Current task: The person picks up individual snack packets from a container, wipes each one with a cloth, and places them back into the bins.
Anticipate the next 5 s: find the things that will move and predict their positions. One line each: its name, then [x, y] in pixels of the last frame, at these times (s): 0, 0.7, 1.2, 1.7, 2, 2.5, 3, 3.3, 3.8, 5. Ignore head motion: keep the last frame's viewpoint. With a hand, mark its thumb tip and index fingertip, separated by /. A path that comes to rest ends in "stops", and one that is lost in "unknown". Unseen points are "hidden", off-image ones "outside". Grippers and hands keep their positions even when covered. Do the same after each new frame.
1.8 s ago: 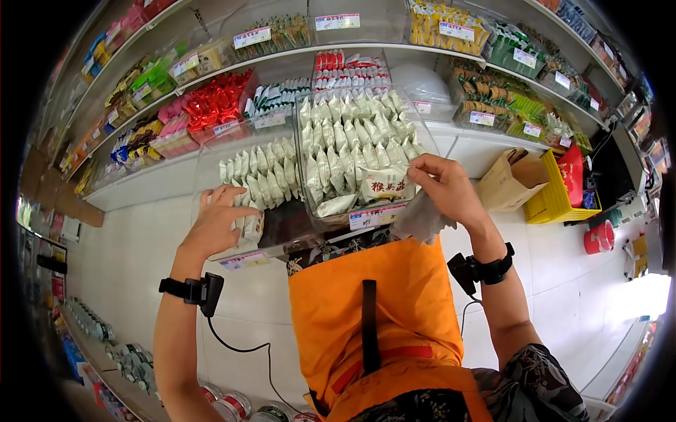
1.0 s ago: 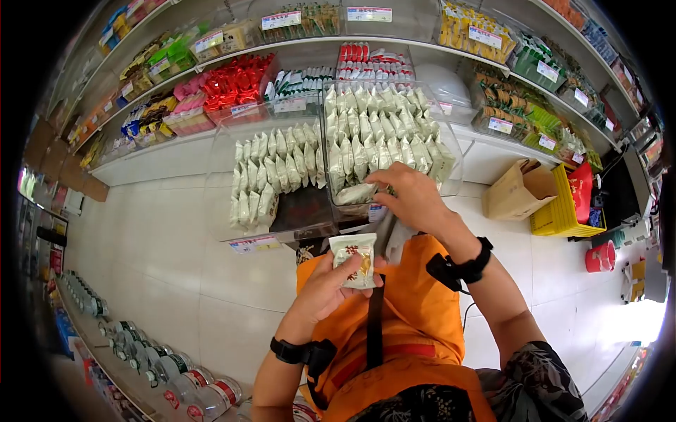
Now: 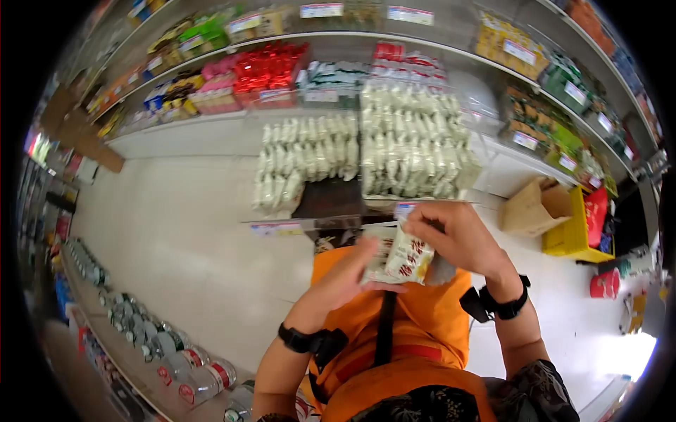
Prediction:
grey cloth: [440, 270] [377, 279] [381, 279] [389, 277] [394, 275] [404, 271] [471, 218] [471, 221] [508, 223] [463, 234]
pale green snack packet: [378, 254] [307, 191] [311, 197] [303, 200] [305, 198] [307, 196] [310, 193] stops
pale green snack packet: [410, 255] [314, 192] [316, 194] [313, 195] [315, 195] [317, 195] [326, 191] stops
pale green snack packet: hidden hidden hidden hidden hidden [479, 170] [477, 175] [473, 175] [490, 182] [434, 238]
left hand: [373, 234]/[402, 237] [316, 181]/[292, 161] [320, 198]/[305, 158] [295, 207]/[318, 195] [296, 200]/[318, 190] [308, 215]/[328, 191] [342, 183]/[352, 159] [390, 216]/[405, 196] [390, 219]/[398, 209] [428, 232]/[431, 231]
right hand: [411, 226]/[415, 226] [350, 238]/[346, 218] [357, 237]/[350, 220] [363, 236]/[350, 220] [363, 236]/[350, 220] [388, 230]/[382, 208] [482, 180]/[485, 171] [484, 175]/[486, 171] [511, 172]/[510, 170] [466, 177]/[475, 164]

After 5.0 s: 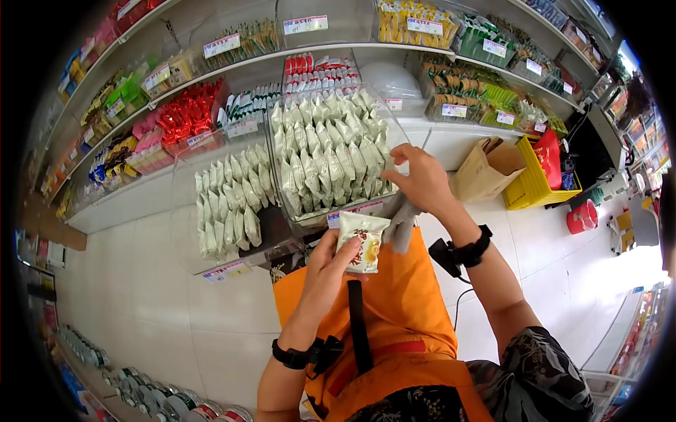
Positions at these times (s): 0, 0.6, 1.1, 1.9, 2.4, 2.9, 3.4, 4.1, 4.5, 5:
grey cloth: [401, 226] [410, 207] [445, 247] [402, 212] [402, 214] [402, 210] [433, 245] [352, 272] [318, 292] [316, 290]
pale green snack packet: [361, 243] [357, 251] [344, 236] [342, 248] [340, 247] [340, 248] [330, 246] hidden hidden hidden
pale green snack packet: hidden [403, 164] [396, 242] [359, 255] [357, 260] [358, 261] [346, 258] [299, 267] [260, 219] hidden
pale green snack packet: hidden hidden hidden hidden [379, 166] [389, 170] [388, 226] [308, 258] [267, 209] [277, 203]
left hand: [356, 238]/[362, 234] [347, 250]/[355, 244] [327, 233]/[348, 230] [351, 255]/[354, 239] [344, 255]/[349, 241] [344, 255]/[340, 234] [335, 252]/[331, 224] [309, 256]/[285, 219] [269, 207]/[235, 200] [287, 215]/[255, 197]
right hand: [388, 169]/[395, 153] [410, 151]/[412, 150] [411, 210]/[406, 209] [385, 169]/[396, 162] [389, 160]/[391, 163] [398, 156]/[404, 157] [411, 210]/[406, 209] [329, 244]/[333, 222] [289, 266]/[280, 245] [289, 261]/[277, 245]

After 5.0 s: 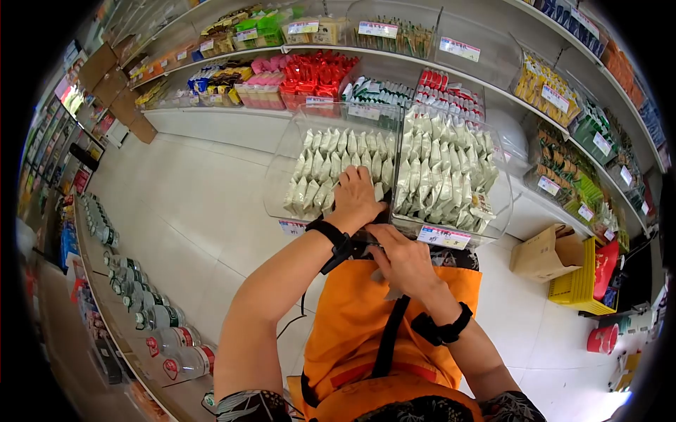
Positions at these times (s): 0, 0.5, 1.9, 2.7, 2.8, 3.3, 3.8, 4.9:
grey cloth: [386, 285] [387, 286] [496, 255] [393, 290] [388, 287] [386, 285] [390, 286] [495, 251]
pale green snack packet: [378, 193] [376, 207] [375, 200] hidden hidden hidden hidden hidden
pale green snack packet: [482, 205] [482, 205] [492, 210] [371, 192] [375, 196] [386, 194] [384, 204] hidden
left hand: [381, 208]/[360, 178] [368, 226]/[377, 217] [385, 177]/[388, 166] [370, 189]/[356, 179] [375, 191]/[361, 183] [383, 205]/[379, 186] [376, 200]/[376, 193] [408, 213]/[416, 204]
right hand: [375, 248]/[373, 229] [376, 249]/[371, 228] [510, 227]/[509, 217] [386, 250]/[380, 231] [384, 251]/[378, 233] [384, 249]/[377, 231] [382, 251]/[377, 233] [511, 204]/[504, 193]

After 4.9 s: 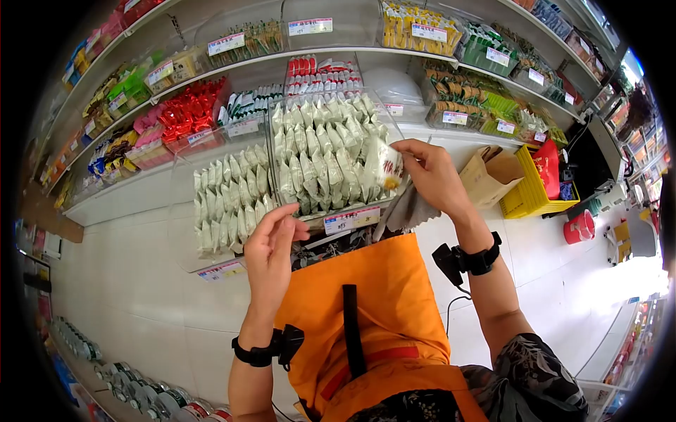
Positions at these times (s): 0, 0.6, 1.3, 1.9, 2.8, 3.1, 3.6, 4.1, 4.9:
grey cloth: [408, 211] [391, 254] [384, 224] [386, 266] [373, 227] [381, 228] [378, 230] [378, 230] [265, 273]
pale green snack packet: [387, 165] [352, 246] [307, 244] [320, 253] [316, 268] [227, 244] [204, 252] [209, 253] [194, 257]
pale green snack packet: hidden hidden [357, 166] [342, 254] [321, 280] [238, 256] [209, 244] [216, 248] [201, 250]
pale green snack packet: hidden hidden hidden hidden [347, 174] [367, 182] [362, 183] [362, 182] [358, 175]
left hand: [290, 220]/[297, 206] [348, 237]/[355, 231] [297, 246]/[310, 236] [311, 238]/[332, 233] [309, 276]/[321, 260] [233, 254]/[229, 229] [200, 260]/[205, 231] [203, 262]/[219, 239] [188, 265]/[204, 242]
right hand: [404, 158]/[394, 150] [357, 211]/[353, 207] [372, 172]/[376, 162] [361, 231]/[336, 227] [359, 173]/[361, 171] [386, 173]/[387, 173] [384, 175]/[388, 177] [384, 175]/[385, 173] [245, 257]/[233, 259]

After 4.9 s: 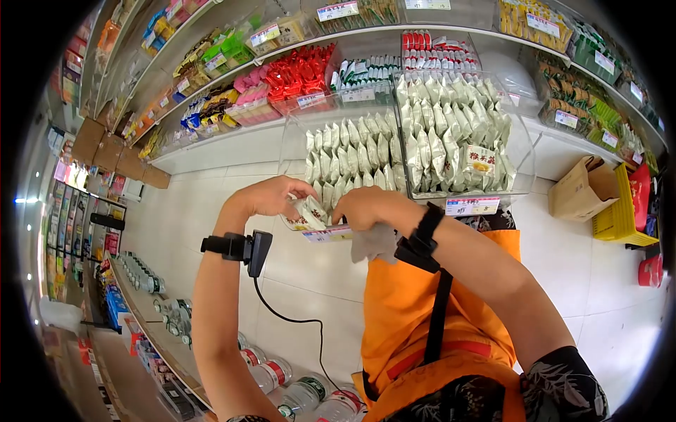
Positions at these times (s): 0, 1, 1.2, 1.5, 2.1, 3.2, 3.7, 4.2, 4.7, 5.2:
grey cloth: [373, 244] [369, 244] [368, 244] [372, 245] [371, 245] [525, 217] [488, 245] [477, 219] [489, 273] [463, 275]
pale green snack packet: [305, 216] [321, 219] [324, 219] [328, 220] hidden [325, 217] [325, 217] [325, 217] [325, 217] hidden
pale green snack packet: [313, 211] [325, 214] [330, 214] [331, 214] hidden [328, 215] stops
pale green snack packet: [481, 160] [481, 160] [481, 160] [481, 160] [481, 160] [491, 168] [444, 230] [422, 243] [447, 265] [354, 210]
pale green snack packet: hidden hidden hidden hidden hidden hidden hidden [467, 158] [447, 241] [361, 190]
left hand: [294, 223]/[315, 203] [310, 228]/[320, 206] [317, 224]/[328, 207] [318, 221]/[320, 212] [320, 219]/[320, 217] [427, 211]/[432, 204] [435, 230]/[432, 222] [415, 251]/[410, 233] [442, 278]/[443, 256] [352, 222]/[333, 182]
right hand: [357, 224]/[342, 224] [347, 218]/[331, 208] [348, 215]/[331, 206] [353, 214]/[337, 206] [352, 219]/[335, 217] [504, 171]/[501, 156] [468, 179]/[470, 166] [474, 165]/[476, 147] [462, 245]/[451, 223] [436, 229]/[425, 210]

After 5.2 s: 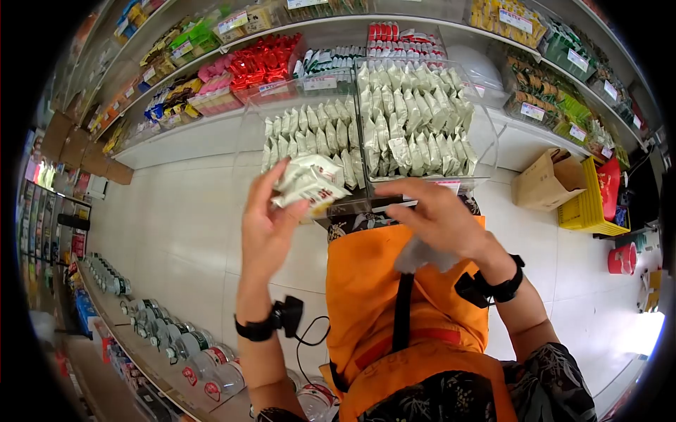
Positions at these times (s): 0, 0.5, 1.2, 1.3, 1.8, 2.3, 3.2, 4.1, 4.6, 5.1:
grey cloth: [425, 255] [387, 254] [386, 254] [387, 254] [394, 236] [414, 204] [436, 233] [449, 209] [460, 220] [436, 251]
pale green snack packet: [308, 190] [308, 192] [313, 196] [312, 197] [325, 197] [316, 199] stops
pale green snack packet: [315, 169] [321, 188] [319, 189] [318, 189] [331, 193] [320, 195] stops
pale green snack packet: [399, 153] [399, 153] [399, 153] [399, 153] [399, 153] [408, 135] [392, 214] [358, 208] [362, 204] [371, 217]
pale green snack packet: hidden hidden hidden hidden hidden hidden hidden [417, 151] [418, 179] [392, 236]
left hand: [307, 203]/[287, 163] [308, 187]/[312, 177] [308, 204]/[317, 183] [309, 199]/[316, 182] [313, 201]/[315, 193] [361, 205]/[365, 196] [387, 215]/[374, 188] [346, 209]/[353, 196] [350, 203]/[357, 194] [372, 213]/[379, 207]
right hand: [394, 209]/[382, 190] [359, 220]/[348, 200] [360, 218]/[348, 200] [360, 219]/[349, 200] [389, 186]/[386, 171] [415, 148]/[415, 125] [405, 180]/[403, 165] [438, 150]/[429, 138] [438, 170]/[424, 159] [396, 212]/[388, 200]

